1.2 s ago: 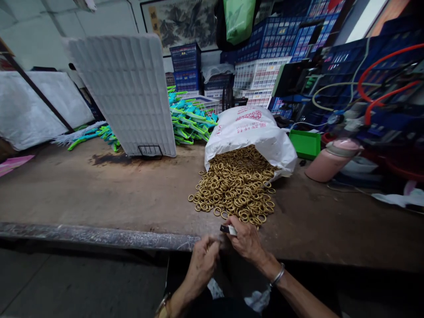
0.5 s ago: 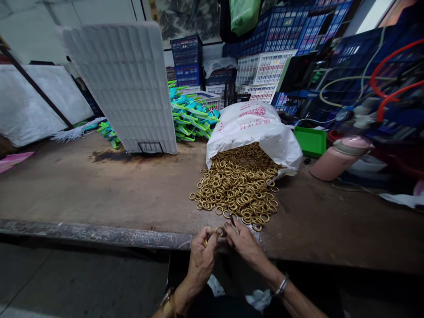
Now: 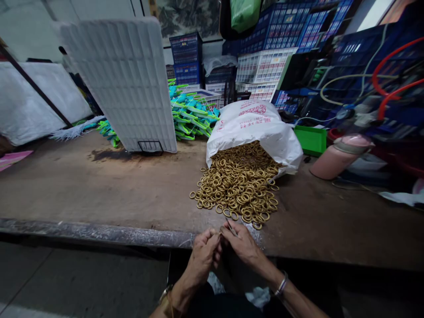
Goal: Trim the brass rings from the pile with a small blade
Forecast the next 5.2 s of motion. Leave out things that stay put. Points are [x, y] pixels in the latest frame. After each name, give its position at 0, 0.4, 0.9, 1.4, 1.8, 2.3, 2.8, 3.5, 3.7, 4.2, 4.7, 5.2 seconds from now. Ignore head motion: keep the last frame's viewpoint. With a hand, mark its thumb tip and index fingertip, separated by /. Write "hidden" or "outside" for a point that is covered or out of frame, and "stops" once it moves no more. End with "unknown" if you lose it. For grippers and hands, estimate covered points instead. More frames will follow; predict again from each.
small blade with white-wrapped handle: [231, 229] [234, 230] [228, 239] [232, 227] [235, 217] [231, 225] [230, 219] [230, 226] [226, 232] [221, 234] [230, 222] [230, 222]
bunch of brass rings: hidden hidden hidden [220, 268] [210, 254] [211, 248] [211, 249] [211, 252] hidden hidden hidden hidden
brass ring: [219, 233] [223, 235] [220, 234] [227, 242] [215, 241] hidden hidden hidden hidden hidden hidden hidden
left hand: [219, 233]/[220, 244] [219, 232]/[220, 244] [221, 234]/[219, 245] [224, 241]/[225, 252] [215, 233]/[217, 232] [215, 227]/[215, 228] [218, 229]/[220, 237] [215, 229]/[215, 238] [213, 228]/[213, 235] [215, 229]/[213, 237] [216, 233]/[215, 239] [218, 233]/[217, 242]
right hand: [221, 228]/[225, 237] [227, 230]/[228, 238] [236, 248]/[226, 243] [242, 232]/[235, 227] [238, 219]/[238, 216] [233, 227]/[228, 229] [221, 224]/[225, 239] [222, 225]/[224, 234] [228, 236]/[219, 235] [233, 240]/[222, 234] [220, 223]/[219, 233] [219, 223]/[219, 233]

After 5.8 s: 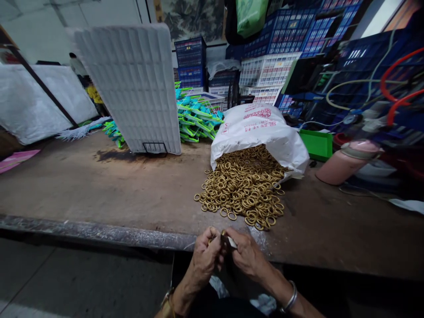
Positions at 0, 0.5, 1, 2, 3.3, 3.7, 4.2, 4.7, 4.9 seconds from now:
small blade with white-wrapped handle: [231, 241] [228, 242] [227, 242] [221, 212] [232, 227] [232, 227] [231, 235] [227, 237] [227, 239]
brass ring: [223, 234] [221, 239] [220, 238] [212, 241] hidden hidden hidden hidden hidden
left hand: [223, 236]/[219, 244] [219, 236]/[219, 245] [220, 238]/[218, 247] [212, 235]/[215, 235] [221, 235]/[222, 247] [218, 235]/[221, 246] [214, 233]/[214, 241] [219, 237]/[219, 249] [220, 236]/[220, 248]
right hand: [234, 248]/[226, 247] [237, 250]/[225, 243] [236, 250]/[225, 245] [226, 214]/[226, 210] [222, 229]/[227, 237] [221, 230]/[224, 236] [224, 235]/[224, 241] [232, 246]/[225, 246] [233, 247]/[225, 244]

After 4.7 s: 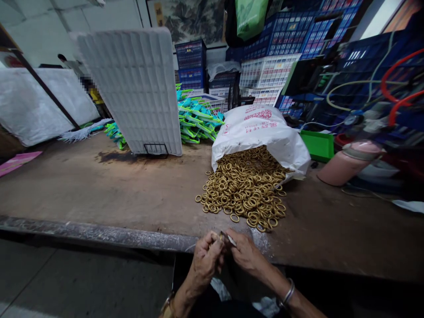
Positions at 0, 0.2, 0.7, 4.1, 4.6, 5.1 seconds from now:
small blade with white-wrapped handle: [229, 238] [229, 241] [229, 235] hidden hidden [285, 268]
left hand: [221, 239]/[221, 250] [222, 237]/[222, 250] [226, 246]/[226, 259] unknown

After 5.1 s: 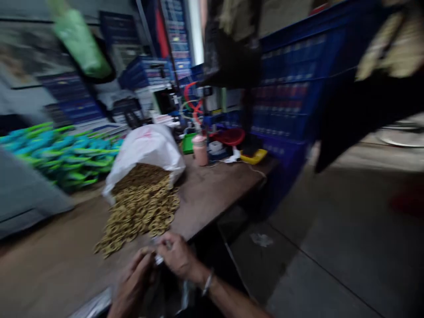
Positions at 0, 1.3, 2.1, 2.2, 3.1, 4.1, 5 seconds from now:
small blade with white-wrapped handle: [159, 259] [142, 267] [171, 224] [173, 219] [147, 249] [142, 251] [143, 268]
brass ring: hidden hidden hidden hidden [139, 257] [131, 263] [123, 270]
right hand: [158, 249]/[158, 252] [147, 266]/[139, 271] [173, 227]/[169, 225] [173, 221]/[173, 219] [145, 251]/[140, 254] [131, 259]/[139, 263] [147, 269]/[140, 275]

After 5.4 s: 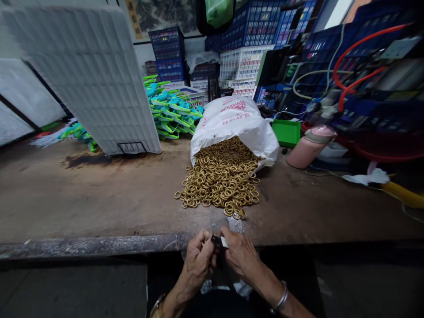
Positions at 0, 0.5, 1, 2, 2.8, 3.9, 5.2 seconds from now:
small blade with white-wrapped handle: [221, 242] [242, 216] [243, 218] [227, 229] [219, 235] [232, 211] [233, 214]
left hand: [215, 237]/[213, 249] [222, 259]/[220, 275] [229, 265]/[223, 278] [217, 236]/[215, 243] [213, 234]/[213, 246] [216, 228]/[216, 228] [215, 215]/[220, 211]
right hand: [232, 248]/[221, 240] [243, 218]/[243, 215] [240, 217]/[238, 220] [216, 231]/[221, 239] [232, 242]/[223, 237] [236, 214]/[231, 213] [226, 213]/[222, 212]

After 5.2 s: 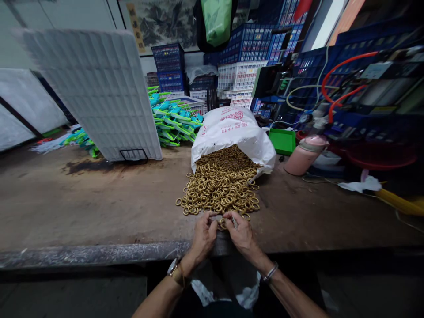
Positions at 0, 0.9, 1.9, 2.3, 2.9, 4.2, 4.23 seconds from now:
small blade with white-wrapped handle: [234, 221] [232, 218] [228, 225] [229, 226] [220, 235] [221, 225] [221, 225]
brass ring: [219, 219] [218, 227] [217, 234] [216, 234] [213, 233] [203, 246] [202, 249]
left hand: [216, 222]/[221, 218] [219, 228]/[217, 236] [216, 234]/[219, 242] [214, 234]/[216, 241] [215, 234]/[214, 245] [203, 234]/[207, 239] [202, 233]/[206, 241]
right hand: [227, 220]/[223, 219] [219, 222]/[221, 229] [219, 224]/[222, 235] [220, 225]/[224, 236] [230, 245]/[221, 242] [227, 228]/[221, 222] [227, 228]/[222, 222]

